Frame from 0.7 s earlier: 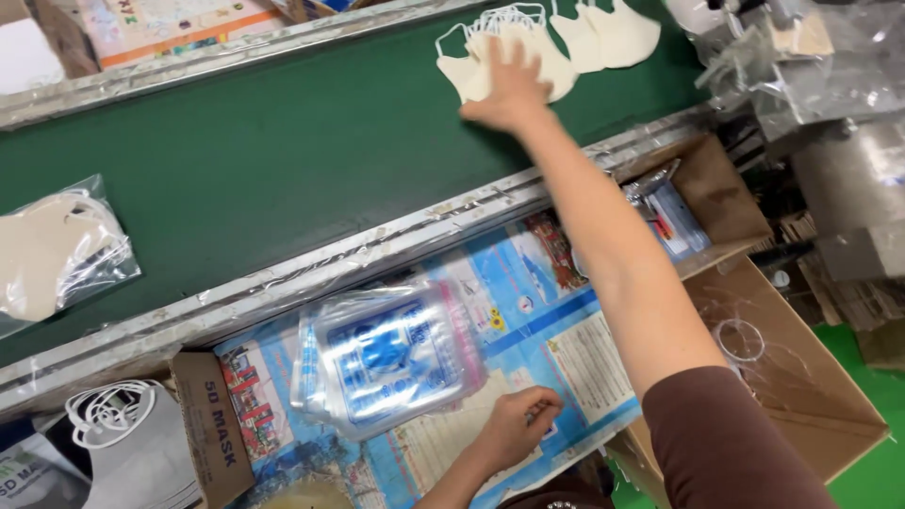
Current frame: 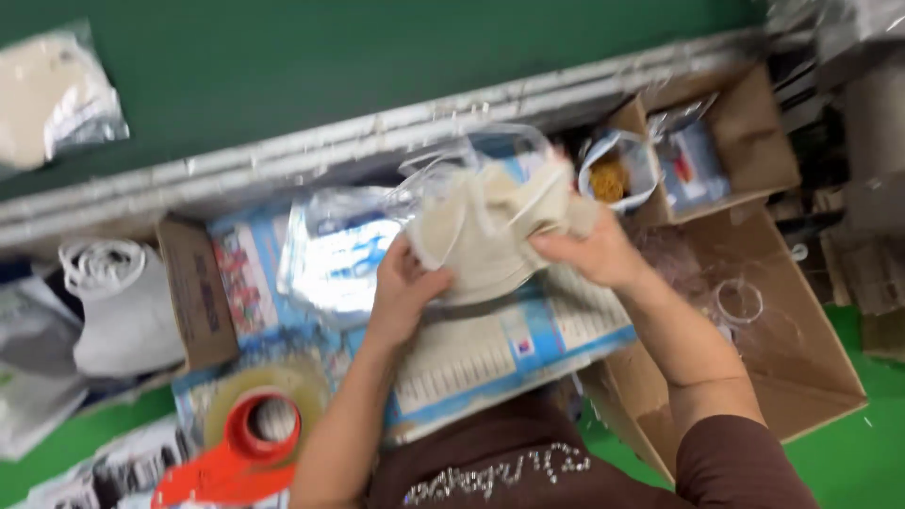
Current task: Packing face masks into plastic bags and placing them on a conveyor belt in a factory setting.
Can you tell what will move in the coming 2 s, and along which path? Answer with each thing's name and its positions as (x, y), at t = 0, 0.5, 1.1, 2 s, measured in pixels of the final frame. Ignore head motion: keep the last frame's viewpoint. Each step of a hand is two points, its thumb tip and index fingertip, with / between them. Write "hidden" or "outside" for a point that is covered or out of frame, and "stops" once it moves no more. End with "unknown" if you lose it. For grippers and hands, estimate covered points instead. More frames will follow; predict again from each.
stack of cream face masks: (488, 230) (463, 347) (470, 346) (486, 357)
left hand: (444, 272)/(414, 213) (459, 358)/(439, 301) (459, 380)/(446, 312) (464, 382)/(467, 353)
right hand: (535, 243)/(526, 209) (477, 359)/(469, 317) (490, 360)/(487, 318) (496, 368)/(485, 316)

